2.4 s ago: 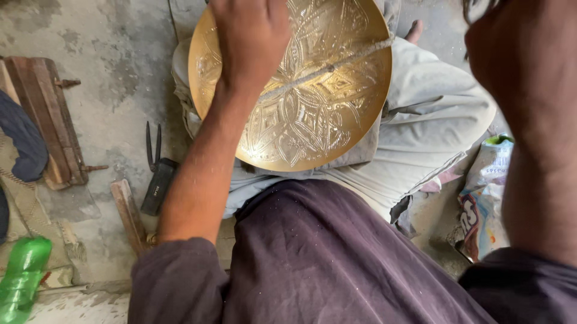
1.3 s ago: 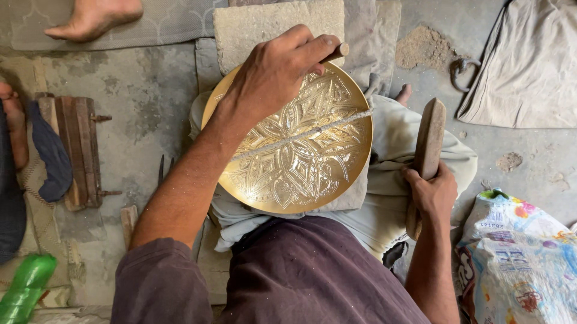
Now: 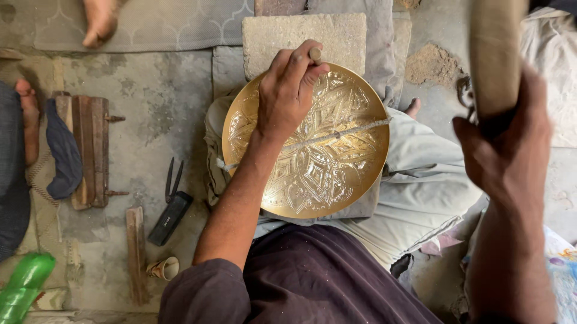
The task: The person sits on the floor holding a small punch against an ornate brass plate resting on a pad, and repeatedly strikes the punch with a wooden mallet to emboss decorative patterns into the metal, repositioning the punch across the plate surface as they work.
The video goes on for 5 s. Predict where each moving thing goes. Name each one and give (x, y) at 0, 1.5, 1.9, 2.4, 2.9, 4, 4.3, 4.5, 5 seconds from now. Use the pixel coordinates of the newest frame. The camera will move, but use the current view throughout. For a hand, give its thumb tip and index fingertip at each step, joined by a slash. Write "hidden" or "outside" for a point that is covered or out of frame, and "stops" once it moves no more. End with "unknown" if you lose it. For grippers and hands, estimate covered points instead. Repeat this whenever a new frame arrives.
flat wooden mallet stick: (496, 67) (418, 52) (491, 42) (422, 53) (416, 60) hidden hidden hidden hidden
left hand: (324, 66)/(317, 49) (328, 68)/(322, 54) (328, 69)/(322, 57) (330, 68)/(321, 60) (326, 74)/(320, 61) (331, 66)/(321, 50) (328, 67)/(321, 53) (328, 68)/(320, 55) (327, 68)/(319, 57)
right hand: (467, 123)/(502, 82) (499, 76)/(469, 20) (490, 81)/(498, 38) (482, 81)/(461, 48) (485, 77)/(481, 65) (481, 75)/(465, 69) (473, 78)/(481, 77) (466, 80)/(475, 82) (469, 82)/(477, 90)

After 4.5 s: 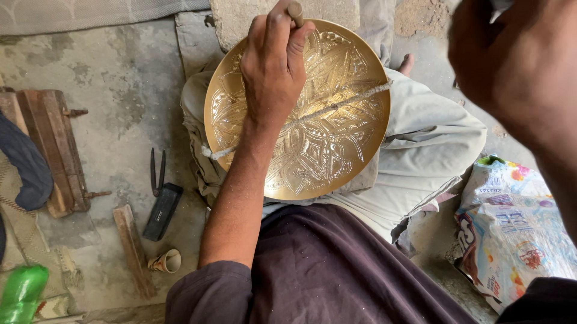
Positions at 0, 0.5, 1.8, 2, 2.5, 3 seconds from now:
left hand: (313, 19)/(301, 3) (311, 19)/(299, 7) (308, 26)/(295, 1) (306, 19)/(295, 2) (306, 24)/(291, 6) (304, 25)/(291, 10)
right hand: (479, 18)/(489, 19) (482, 19)/(491, 29) outside/(488, 17) outside/(485, 9) (488, 6)/(478, 5) outside

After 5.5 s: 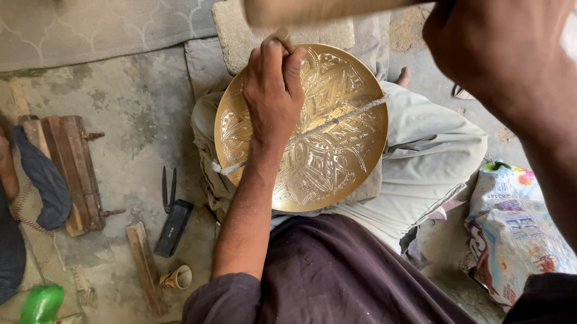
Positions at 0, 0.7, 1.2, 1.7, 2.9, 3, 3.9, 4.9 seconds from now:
small engraving punch: (285, 41) (288, 47) (149, 180) (203, 191) (328, 44) (329, 42) (326, 43) (318, 52)
flat wooden mallet stick: (370, 5) (377, 15) (455, 141) (443, 176) (476, 59) (474, 36) (517, 21) (447, 29)
left hand: (302, 49)/(289, 38) (300, 50)/(289, 48) (169, 171)/(147, 164) (222, 193)/(204, 180) (328, 55)/(329, 37) (328, 57)/(327, 33) (330, 54)/(325, 34) (324, 56)/(320, 34)
right hand: (456, 11)/(453, 18) (457, 16)/(450, 21) (429, 153)/(456, 143) (421, 181)/(439, 168) (473, 99)/(501, 54) (486, 71)/(515, 22) (485, 44)/outside (497, 46)/(499, 2)

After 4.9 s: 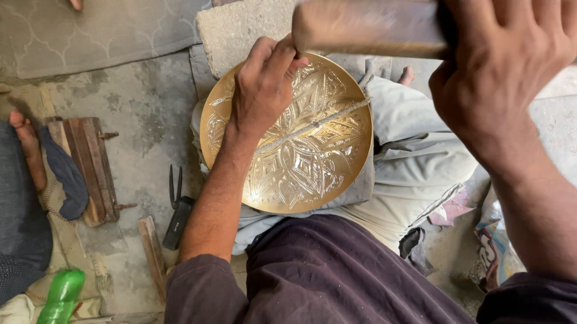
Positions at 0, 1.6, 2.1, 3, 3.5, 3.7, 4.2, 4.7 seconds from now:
small engraving punch: (298, 54) hidden (291, 52) (287, 52) (284, 52) (284, 53) (281, 56) (285, 61)
flat wooden mallet stick: (415, 29) (379, 121) (445, 74) (386, 54) (388, 52) (386, 54) (380, 59) (375, 64)
left hand: (305, 58)/(299, 37) (256, 10)/(251, 19) (299, 61)/(291, 47) (303, 62)/(290, 50) (300, 62)/(288, 50) (297, 60)/(287, 52) (295, 61)/(284, 52) (291, 63)/(284, 53)
right hand: (468, 45)/(460, 1) (353, 151)/(375, 131) (441, 105)/(466, 61) (487, 66)/(463, 66) (482, 72)/(463, 74) (460, 78)/(447, 78) (461, 78)/(448, 78) (464, 83)/(452, 89)

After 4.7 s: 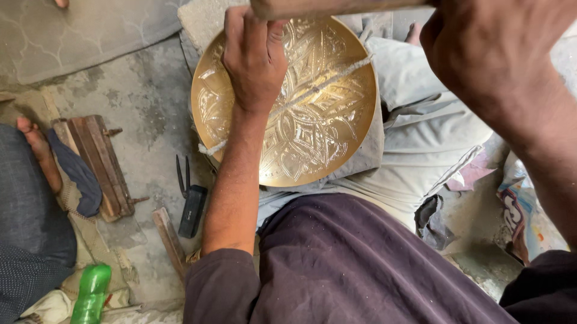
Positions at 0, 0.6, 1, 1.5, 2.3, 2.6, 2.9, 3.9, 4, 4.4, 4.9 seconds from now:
small engraving punch: (273, 14) (278, 20) (219, 33) (247, 16) hidden hidden hidden hidden hidden hidden hidden
flat wooden mallet stick: (374, 5) (399, 28) (381, 94) (434, 45) outside outside outside outside outside outside outside
left hand: (281, 16)/(271, 5) (277, 18)/(273, 5) (242, 37)/(229, 36) (266, 10)/(260, 10) (269, 23)/(259, 18) (271, 18)/(254, 6) (268, 16)/(259, 5) (271, 18)/(258, 12) (264, 20)/(252, 12) (270, 20)/(261, 12) (269, 23)/(257, 22)
right hand: (480, 10)/(466, 18) (448, 49)/(457, 31) (369, 119)/(387, 102) (400, 91)/(433, 35) outside outside outside outside outside outside outside

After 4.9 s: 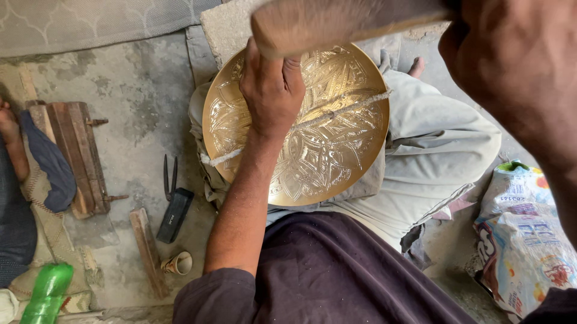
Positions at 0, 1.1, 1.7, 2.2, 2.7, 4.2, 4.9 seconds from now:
small engraving punch: hidden hidden hidden hidden hidden (259, 57) (246, 55)
flat wooden mallet stick: (397, 13) (369, 18) (401, 13) (398, 10) (387, 0) (442, 62) (480, 161)
left hand: (298, 47)/(285, 44) (297, 44)/(289, 35) (300, 41)/(290, 29) (298, 40)/(285, 20) (299, 33)/(290, 23) (273, 50)/(265, 39) (272, 69)/(251, 48)
right hand: (484, 19)/(473, 22) (484, 17)/(481, 27) (487, 11)/(484, 21) (481, 20)/(473, 15) (449, 21)/outside (456, 83)/(458, 54) (451, 186)/(476, 154)

